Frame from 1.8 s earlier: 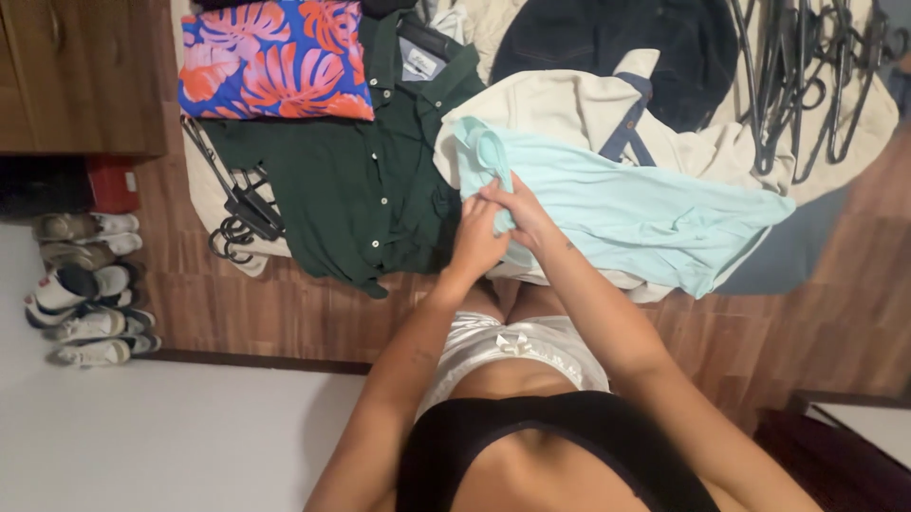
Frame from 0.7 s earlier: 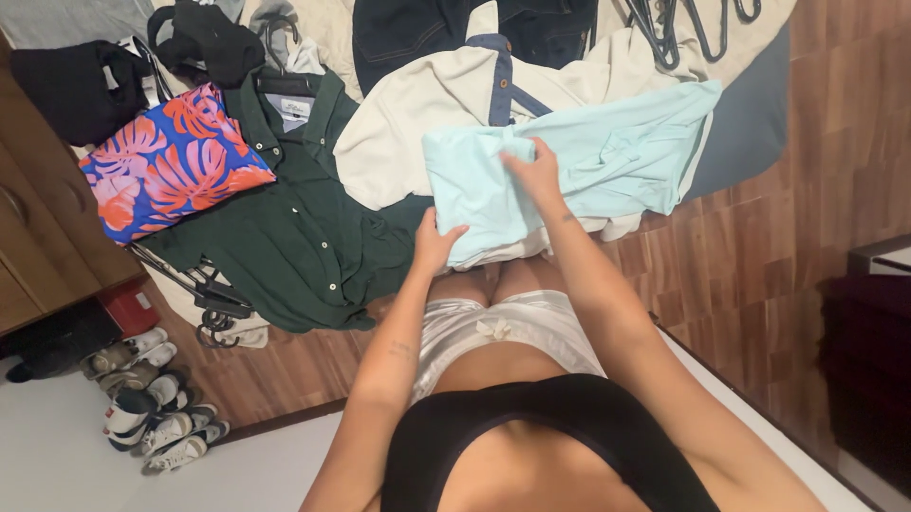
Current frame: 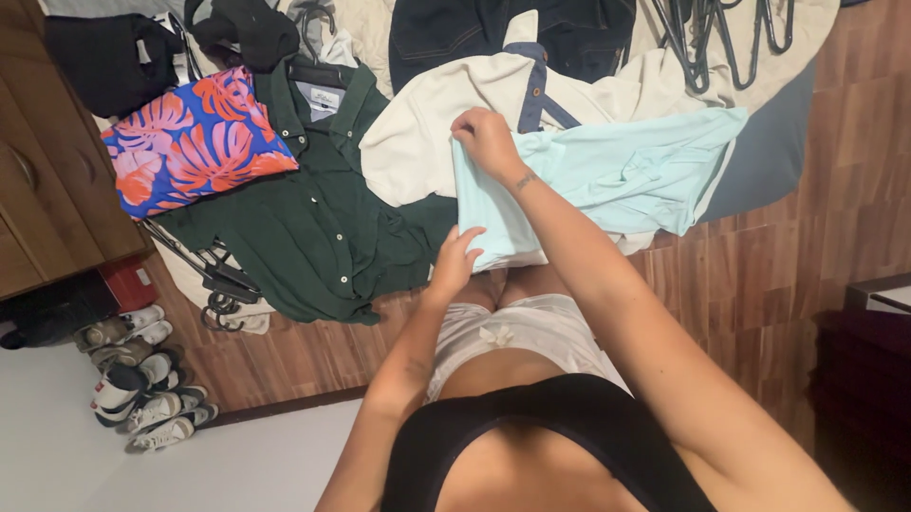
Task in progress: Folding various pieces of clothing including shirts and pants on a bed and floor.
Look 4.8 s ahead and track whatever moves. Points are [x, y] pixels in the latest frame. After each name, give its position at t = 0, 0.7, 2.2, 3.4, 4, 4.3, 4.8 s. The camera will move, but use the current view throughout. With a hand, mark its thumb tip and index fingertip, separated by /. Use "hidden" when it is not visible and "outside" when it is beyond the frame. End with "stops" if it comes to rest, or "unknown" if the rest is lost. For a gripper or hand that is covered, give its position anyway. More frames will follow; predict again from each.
light blue polo shirt: [591, 178] [589, 178] [642, 178] [764, 170] [409, 308] [373, 316] [423, 193]
left hand: [482, 251]/[483, 229] [475, 256]/[478, 217] [569, 198]/[554, 179] [713, 227]/[709, 219] [369, 330]/[384, 302] [313, 328]/[333, 303] [364, 206]/[365, 169]
right hand: [456, 136]/[455, 130] [441, 136]/[445, 131] [679, 201]/[661, 185] [821, 131]/[738, 123] [486, 275]/[421, 282] [412, 305]/[399, 280] [482, 217]/[469, 178]

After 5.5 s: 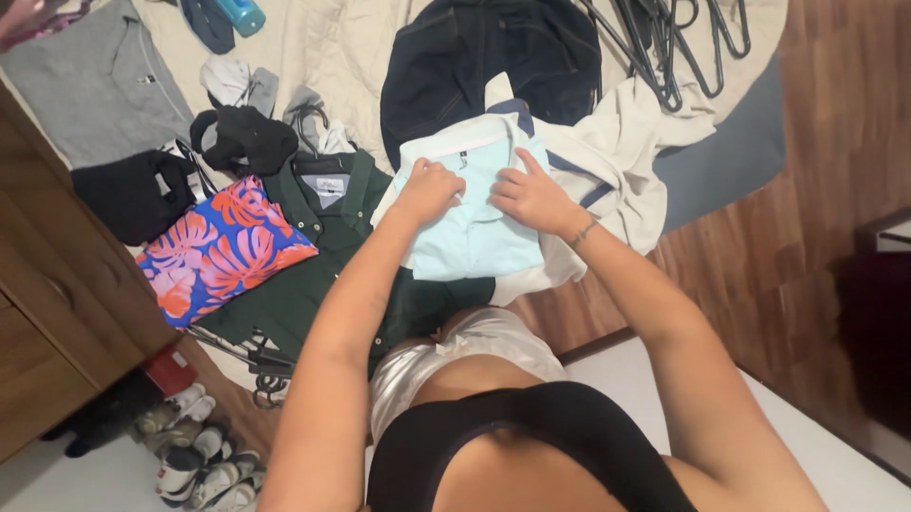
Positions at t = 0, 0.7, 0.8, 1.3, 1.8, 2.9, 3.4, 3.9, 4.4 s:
light blue polo shirt: [474, 206] [471, 206] [471, 207] [469, 206] [474, 201] [476, 209] [472, 202] [469, 211] [420, 290]
left hand: [455, 201]/[457, 194] [464, 179]/[466, 172] [463, 176]/[465, 173] [460, 194]/[469, 176] [459, 186]/[465, 169] [433, 216]/[408, 203] [433, 236]/[419, 232] [433, 236]/[431, 223] [366, 329]/[367, 292]
right hand: [506, 199]/[496, 197] [472, 188]/[467, 190] [472, 187]/[468, 188] [467, 194]/[469, 180] [477, 185]/[473, 182] [517, 211]/[518, 198] [514, 226]/[519, 221] [538, 218]/[545, 199] [477, 287]/[464, 256]

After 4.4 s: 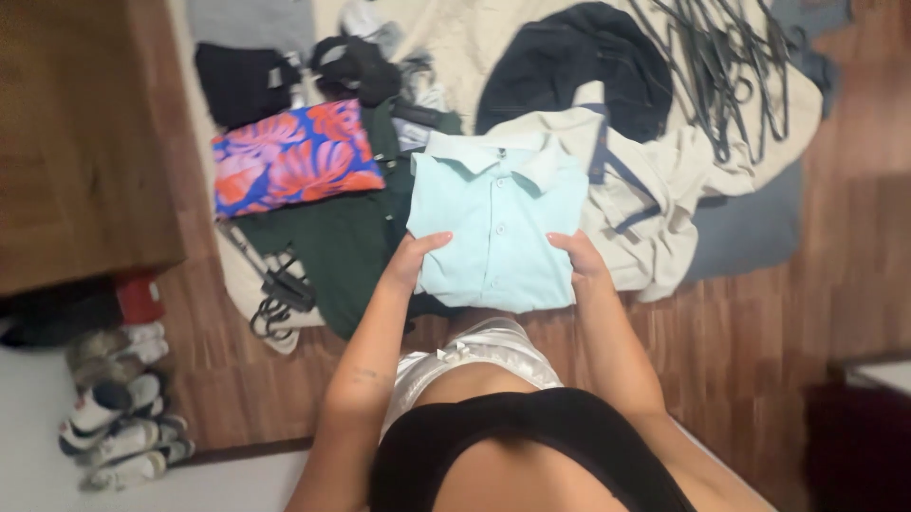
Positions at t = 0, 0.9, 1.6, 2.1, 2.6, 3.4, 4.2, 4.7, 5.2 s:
light blue polo shirt: [497, 225] [102, 407] [23, 215] [117, 8] outside outside outside stops
left hand: [446, 237]/[450, 211] [40, 456]/[72, 418] outside outside outside outside outside outside outside
right hand: [549, 237]/[537, 214] [161, 401]/[158, 371] [71, 232]/[83, 204] [136, 56]/[167, 42] [223, 9]/[259, 22] [206, 11]/outside [120, 212]/[149, 221] [107, 425]/[134, 435] [276, 484]/[302, 486]

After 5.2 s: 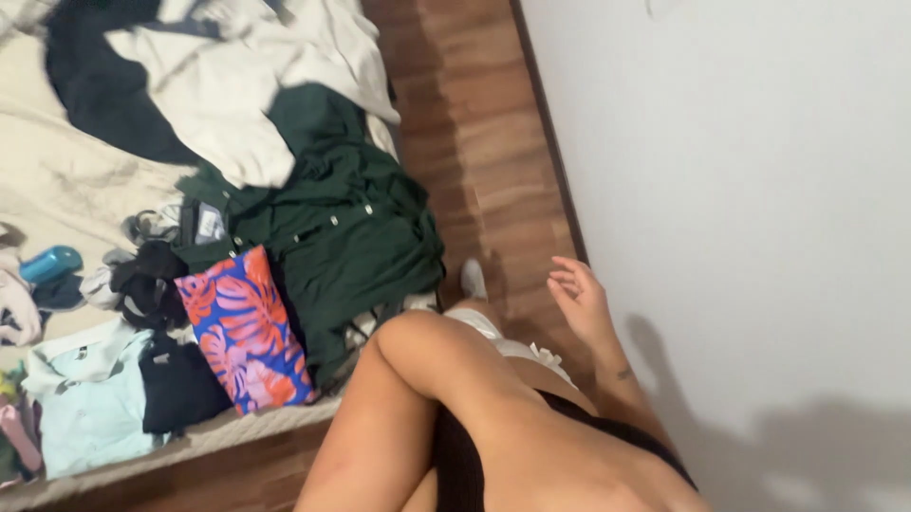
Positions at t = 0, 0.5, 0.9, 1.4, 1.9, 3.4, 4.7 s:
white polo shirt with navy trim: [256, 71] [256, 71] [256, 71] [285, 71] [273, 72] outside outside
left hand: outside [454, 5]/outside [328, 46]/[321, 40] [225, 22]/[207, 12] [224, 26]/[219, 28] outside outside
right hand: [552, 282]/[555, 259] [473, 79]/[460, 69] outside [254, 28]/[231, 22] outside outside outside

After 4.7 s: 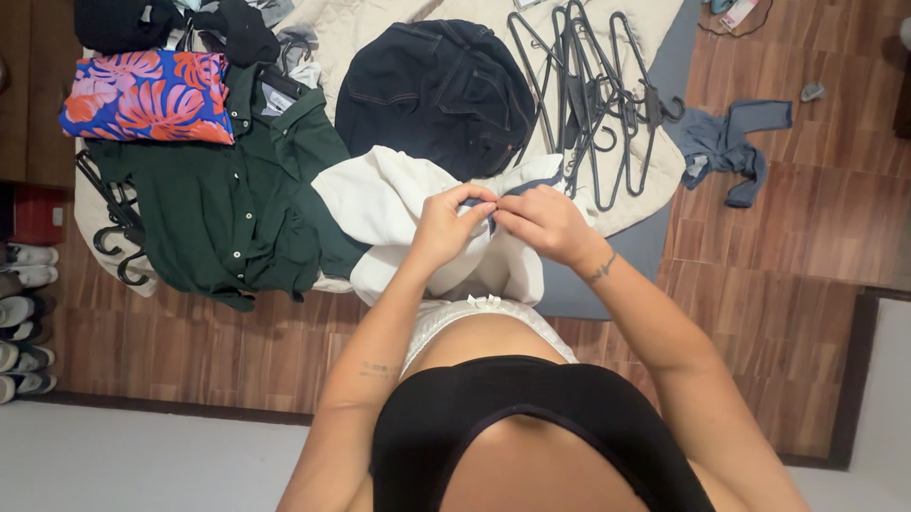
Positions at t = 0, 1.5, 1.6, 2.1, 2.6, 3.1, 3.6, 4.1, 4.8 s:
white polo shirt with navy trim: [438, 228] [441, 214] [440, 215] [451, 217] [449, 214] [443, 211] stops
left hand: [491, 207]/[492, 200] [494, 242]/[490, 218] [487, 243]/[485, 217] [439, 221]/[443, 203] [442, 206]/[441, 198] [479, 205]/[454, 207] [479, 201]/[450, 209] [483, 204]/[461, 204] [479, 225]/[479, 217]
right hand: [510, 225]/[499, 213] [499, 236]/[504, 219] [508, 236]/[507, 223] [541, 212]/[537, 202] [540, 194]/[531, 182] [517, 199]/[510, 193] [513, 203]/[504, 189] [500, 210]/[491, 198] [491, 230]/[489, 218]

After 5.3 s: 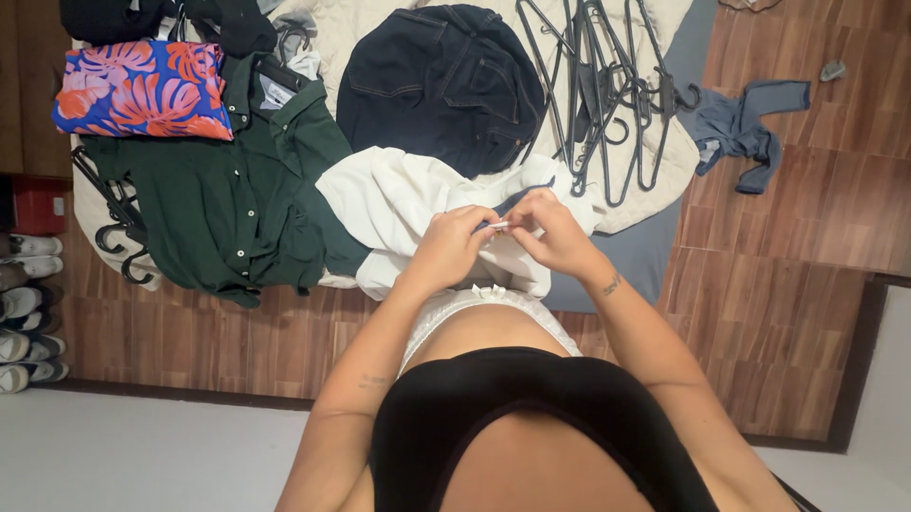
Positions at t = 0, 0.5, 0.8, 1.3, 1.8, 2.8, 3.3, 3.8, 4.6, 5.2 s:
left hand: [495, 232]/[496, 224] [494, 246]/[490, 237] [489, 256]/[493, 238] [427, 219]/[428, 199] [461, 226]/[456, 206] [492, 201]/[467, 200] [495, 208]/[486, 194] [492, 209]/[483, 198] [500, 225]/[501, 203] [492, 232]/[493, 222]
right hand: [512, 231]/[516, 223] [503, 239]/[506, 221] [517, 243]/[515, 233] [555, 202]/[552, 195] [562, 195]/[559, 185] [519, 217]/[508, 203] [515, 217]/[511, 207] [521, 211]/[513, 195] [508, 219]/[508, 209] [507, 230]/[510, 221]

